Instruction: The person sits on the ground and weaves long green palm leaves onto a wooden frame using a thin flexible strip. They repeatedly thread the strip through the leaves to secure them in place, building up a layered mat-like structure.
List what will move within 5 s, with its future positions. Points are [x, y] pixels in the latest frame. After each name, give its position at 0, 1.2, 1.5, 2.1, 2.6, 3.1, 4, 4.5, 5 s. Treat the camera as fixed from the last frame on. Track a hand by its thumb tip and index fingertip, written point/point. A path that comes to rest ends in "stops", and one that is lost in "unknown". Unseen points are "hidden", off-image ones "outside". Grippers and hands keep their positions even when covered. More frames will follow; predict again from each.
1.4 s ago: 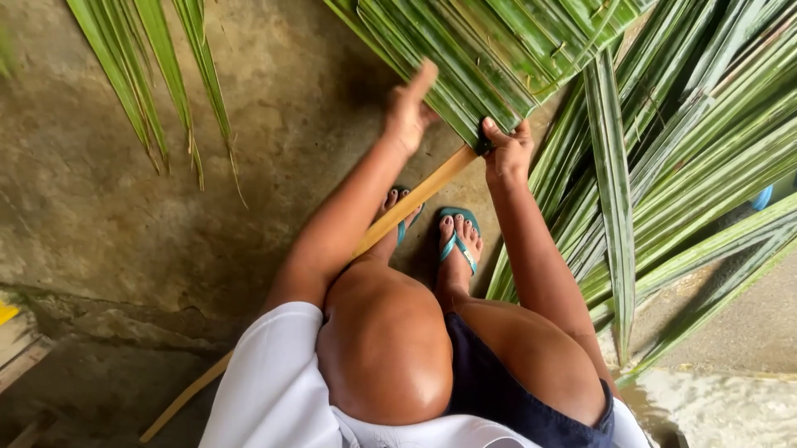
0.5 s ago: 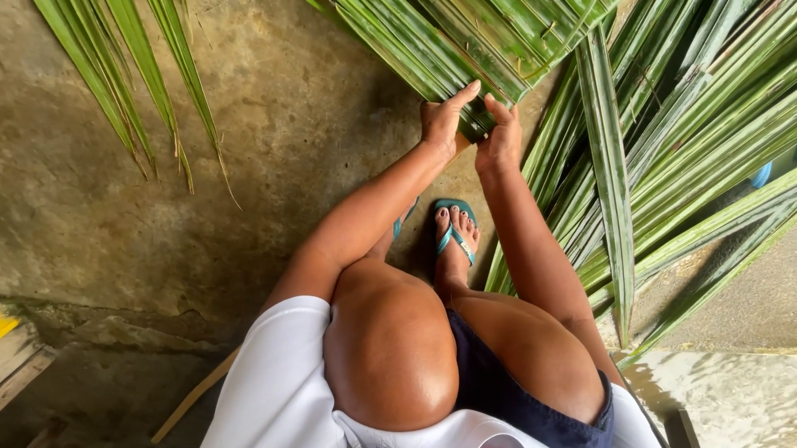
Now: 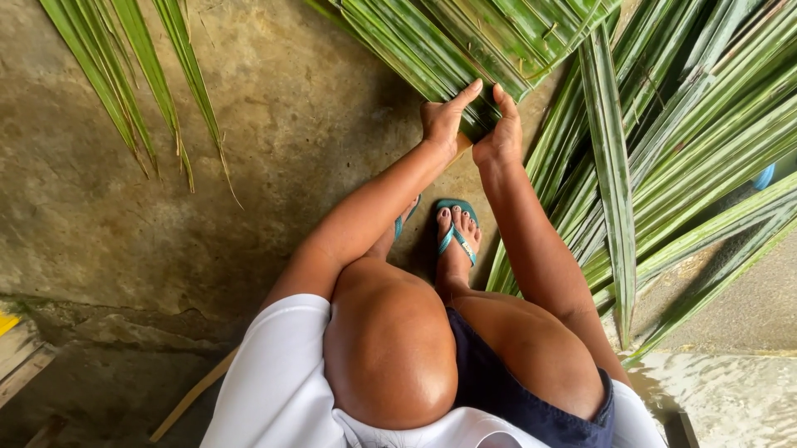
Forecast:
woven palm leaf panel on wooden slat: [479, 52] [478, 55] [478, 52] [477, 52] [475, 53] [488, 48] [491, 43] [495, 25] [491, 25]
left hand: [482, 83]/[467, 100] [479, 86]/[448, 107] [479, 84]/[472, 89] [488, 80]/[474, 95] [490, 75]/[481, 88] [504, 65]/[489, 90] [486, 84]/[470, 97] [477, 88]/[460, 93] [472, 88]/[459, 98]
right hand: [493, 86]/[491, 90] [488, 89]/[492, 93] [489, 84]/[509, 105] [515, 122]/[510, 114] [476, 138]/[471, 152] [489, 136]/[466, 153] [490, 141]/[476, 147] [469, 119]/[472, 82] [476, 128]/[500, 83]

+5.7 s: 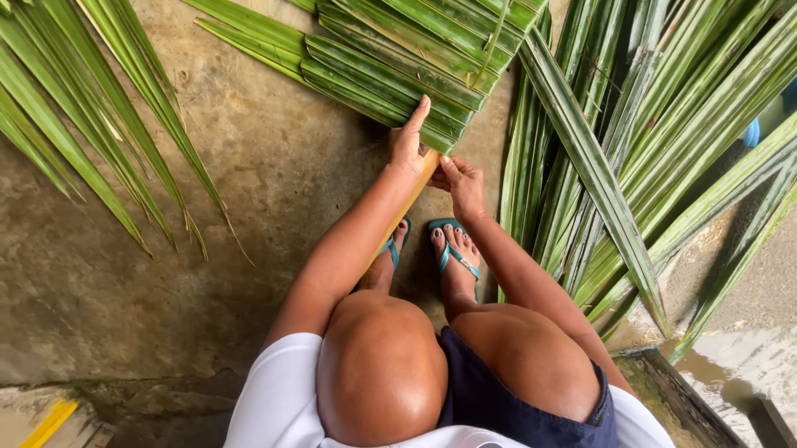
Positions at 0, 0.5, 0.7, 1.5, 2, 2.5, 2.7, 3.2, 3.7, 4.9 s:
left hand: [432, 105]/[427, 115] [438, 91]/[425, 97] [439, 93]/[426, 98] [438, 96]/[428, 110] [434, 103]/[422, 112] [434, 101]/[425, 113] [432, 102]/[422, 112] [433, 84]/[434, 100] [439, 72]/[440, 80] [450, 74]/[434, 97]
right hand: [442, 154]/[436, 160] [474, 135]/[465, 141] [473, 116]/[461, 118] [476, 111]/[476, 120] [464, 104]/[477, 111] [462, 102]/[472, 107] [476, 107]/[475, 108] [454, 134]/[445, 140] [453, 129]/[441, 143] [482, 105]/[477, 97]

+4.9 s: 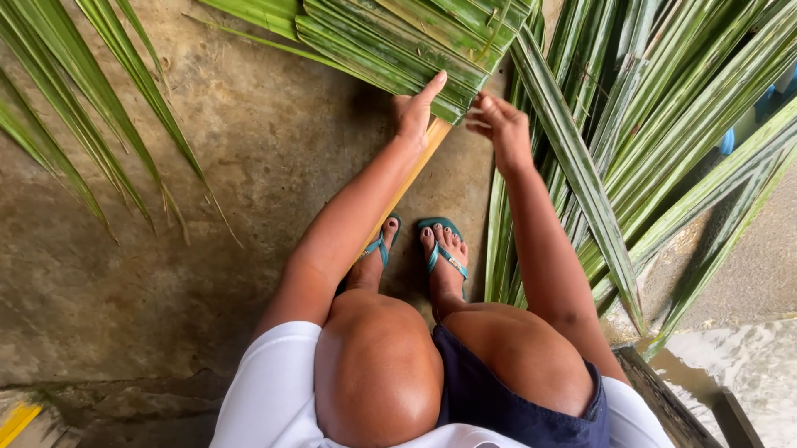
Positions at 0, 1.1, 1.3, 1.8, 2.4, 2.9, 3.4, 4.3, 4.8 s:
thin flexible stitching strip: [498, 25] [498, 25] [498, 25] [498, 25] [498, 25] [498, 25] [498, 25] [498, 25] [519, 31]
left hand: [448, 72]/[430, 95] [446, 75]/[440, 75] [445, 74]/[440, 79] [431, 91]/[422, 105] [426, 81]/[410, 94] [440, 69]/[431, 77] [434, 64]/[430, 70] [454, 75]/[448, 82] [452, 80]/[439, 103]
right hand: [479, 105]/[473, 97] [453, 67]/[472, 73] [452, 68]/[487, 82] [454, 71]/[467, 71] [458, 75]/[468, 70] [455, 72]/[468, 70] [457, 74]/[458, 70] [460, 68]/[487, 81] unknown

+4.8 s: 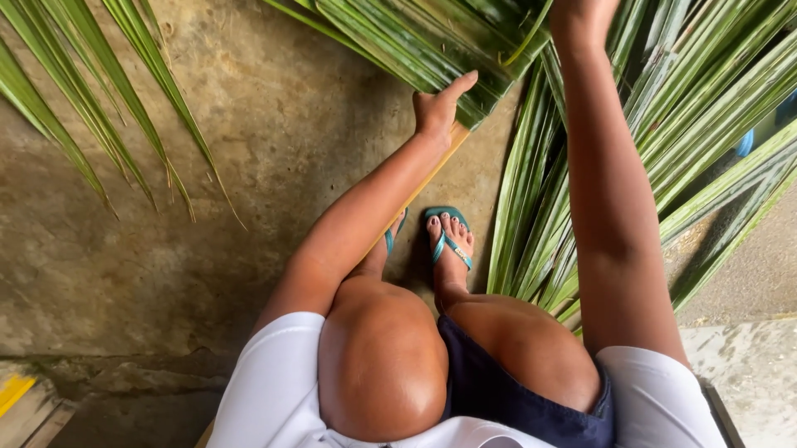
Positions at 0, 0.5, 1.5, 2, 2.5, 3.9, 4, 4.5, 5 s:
thin flexible stitching strip: [557, 32] [568, 37] [497, 129] [454, 142] [463, 110] [469, 68] [469, 73] stops
left hand: [475, 78]/[459, 101] [470, 82]/[449, 103] [469, 83]/[440, 106] [466, 85]/[445, 99] [468, 83]/[457, 87] [470, 75]/[463, 80] [469, 74]/[460, 78] [469, 79]/[454, 72] [465, 81]/[450, 69]

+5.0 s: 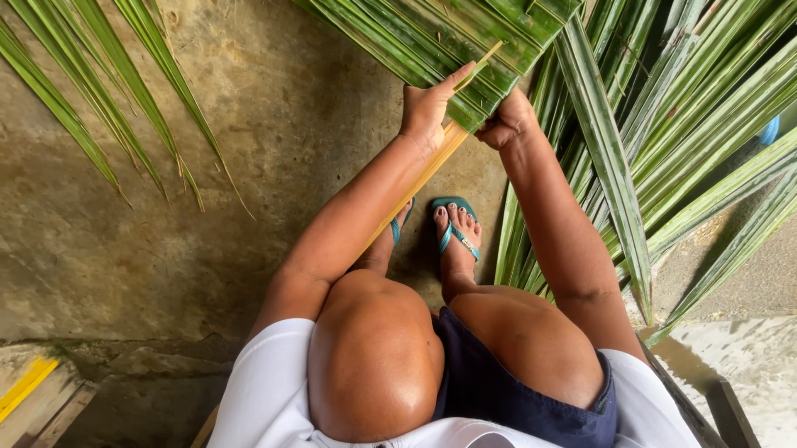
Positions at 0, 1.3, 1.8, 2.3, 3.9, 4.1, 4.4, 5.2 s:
woven palm leaf panel on wooden slat: [455, 47] [452, 37] [443, 33] [442, 27] [438, 36] [433, 34] [415, 29] outside
thin flexible stitching strip: [478, 66] [483, 74] [453, 102] [411, 152] hidden hidden hidden outside
long green palm leaf: [610, 164] [610, 164] [610, 164] [610, 164] [610, 164] [610, 164] [610, 164] [636, 161]
left hand: [473, 70]/[457, 58] [472, 66]/[452, 71] [461, 66]/[453, 76] [463, 50]/[448, 63] [434, 116]/[431, 102] [432, 122]/[431, 108] [426, 141]/[425, 117] [417, 123]/[426, 100]
right hand: [479, 84]/[487, 100] [461, 90]/[471, 98] [409, 125]/[406, 131] [328, 222]/[334, 241] unknown

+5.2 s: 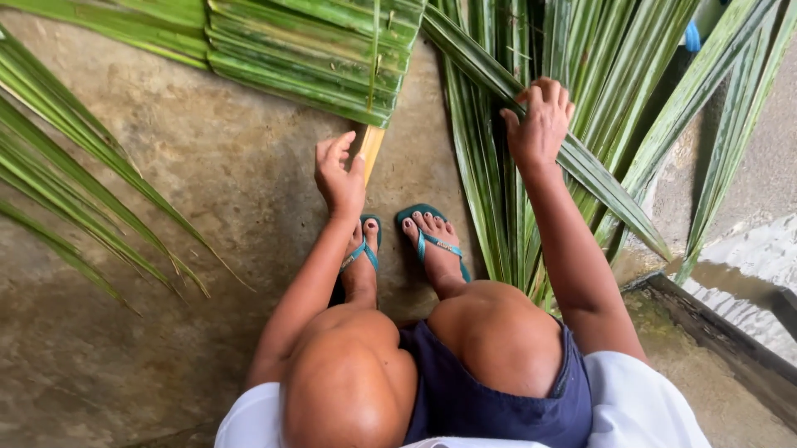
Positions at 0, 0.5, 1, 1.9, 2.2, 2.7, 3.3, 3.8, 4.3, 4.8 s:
long green palm leaf: [548, 134] [504, 138] [477, 165] [478, 164] [479, 165] [462, 156] [470, 154] [394, 144] [350, 170] [330, 196]
long green palm leaf with brown edge: hidden hidden hidden [643, 45] [643, 45] [643, 45] [625, 76] [512, 69] [364, 128] [369, 146]
narrow bright green palm leaf: hidden hidden hidden [628, 34] [632, 32] [592, 6] [397, 60] stops
left hand: [357, 160]/[355, 138] [466, 163]/[465, 139] [440, 155]/[402, 173] [443, 156]/[437, 160] [445, 157]/[440, 164] [430, 144]/[429, 151] [436, 148]/[433, 152] [403, 129]/[400, 136] [359, 147]/[357, 149] [342, 159]/[342, 160]
right hand: [502, 113]/[521, 96] [489, 167]/[495, 167] [573, 71]/[575, 64] [586, 62]/[604, 61] [599, 71]/[605, 72] [575, 85]/[586, 60] [616, 51]/[627, 43] [526, 114]/[543, 104] [413, 161]/[427, 160] [400, 164]/[411, 161]

